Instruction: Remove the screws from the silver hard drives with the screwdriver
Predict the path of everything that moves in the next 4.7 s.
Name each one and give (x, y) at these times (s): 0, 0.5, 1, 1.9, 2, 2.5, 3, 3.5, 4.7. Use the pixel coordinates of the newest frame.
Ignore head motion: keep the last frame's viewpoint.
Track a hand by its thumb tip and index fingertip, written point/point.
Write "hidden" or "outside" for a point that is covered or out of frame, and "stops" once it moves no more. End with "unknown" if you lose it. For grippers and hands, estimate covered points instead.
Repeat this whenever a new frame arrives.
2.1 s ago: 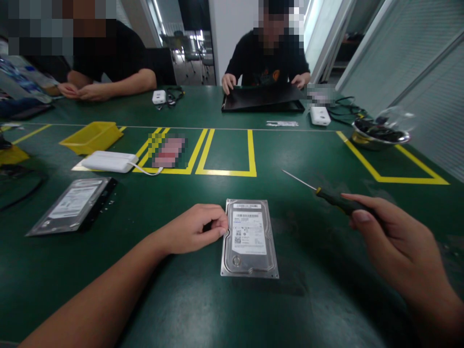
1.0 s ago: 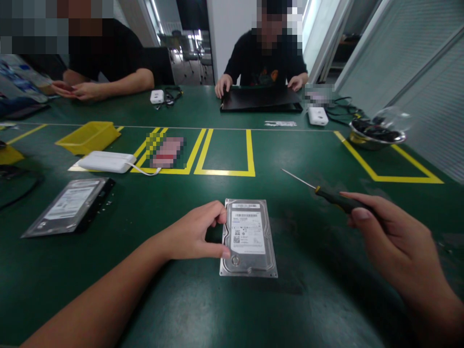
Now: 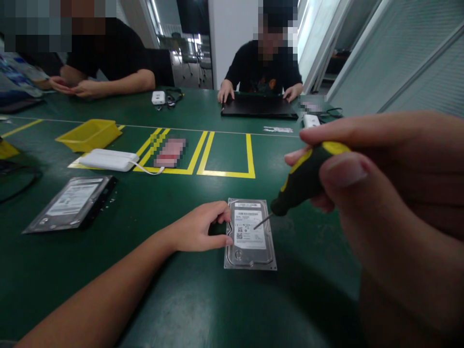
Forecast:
black and yellow screwdriver: (299, 204) (238, 204) (232, 205) (235, 204) (234, 205) (232, 207) (232, 207) (232, 209) (235, 206)
left hand: (233, 242)/(227, 225) (225, 232)/(228, 227) stops

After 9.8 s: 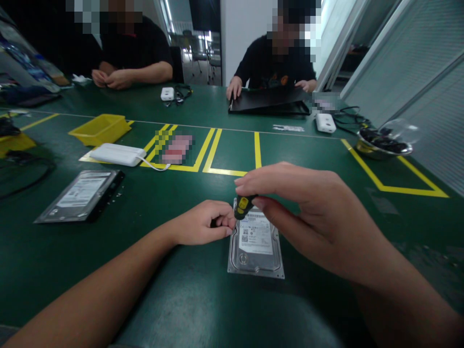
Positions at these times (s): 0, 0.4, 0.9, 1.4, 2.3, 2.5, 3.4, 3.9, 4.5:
right hand: (265, 203)/(239, 196) (258, 207)/(245, 208) (266, 205)/(239, 199) (260, 207)/(247, 208) (268, 208)/(239, 203) (264, 207)/(236, 201) (259, 204)/(235, 202) (266, 206)/(238, 206) (239, 208)/(247, 197)

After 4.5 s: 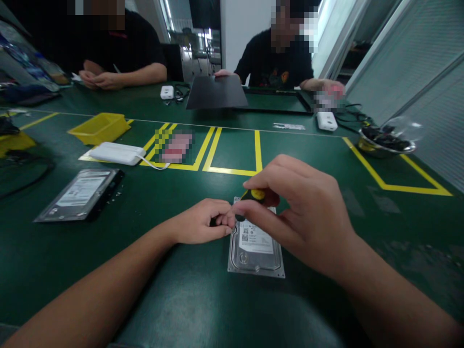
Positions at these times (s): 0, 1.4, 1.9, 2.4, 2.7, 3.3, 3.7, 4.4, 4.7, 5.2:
black and yellow screwdriver: (246, 199) (239, 206) (259, 197) (261, 196) (261, 196) (262, 194) (261, 195) (265, 195) (269, 195) (270, 195)
right hand: (239, 206)/(248, 195) (247, 212)/(236, 204) (279, 196)/(272, 185) (286, 190)/(277, 180) (286, 190)/(273, 181) (285, 190)/(276, 178) (285, 190)/(274, 179) (287, 189)/(274, 178) (293, 188)/(283, 178) (293, 187)/(283, 177)

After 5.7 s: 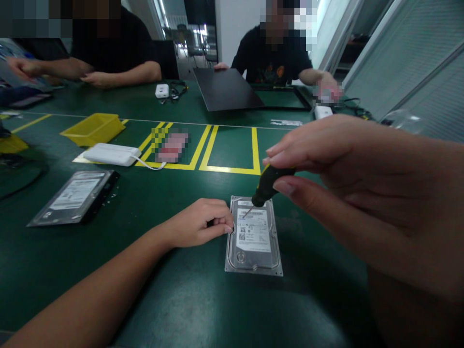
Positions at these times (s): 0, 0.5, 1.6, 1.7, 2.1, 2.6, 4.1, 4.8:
right hand: (287, 184)/(273, 177) (285, 183)/(271, 178) (278, 189)/(263, 178) (278, 188)/(262, 178) (275, 190)/(260, 180) (275, 190)/(261, 177) (277, 190)/(263, 182) (278, 192)/(261, 182)

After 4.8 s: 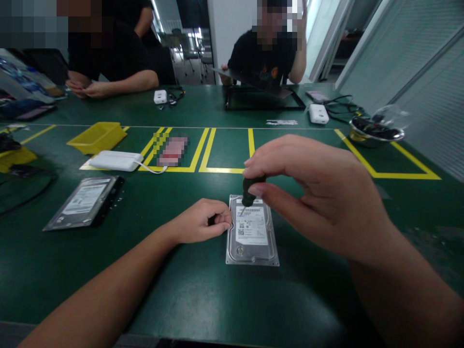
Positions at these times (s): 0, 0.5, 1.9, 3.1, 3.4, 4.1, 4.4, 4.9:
black and yellow screwdriver: (248, 194) (238, 202) (231, 203) (225, 210) (226, 208) (223, 210) (225, 208) (226, 208)
right hand: (261, 190)/(246, 182) (251, 197)/(235, 193) (238, 197)/(228, 190) (236, 203)/(221, 207) (241, 205)/(220, 203) (234, 207)/(221, 206) (239, 202)/(221, 200) (237, 201)/(221, 200)

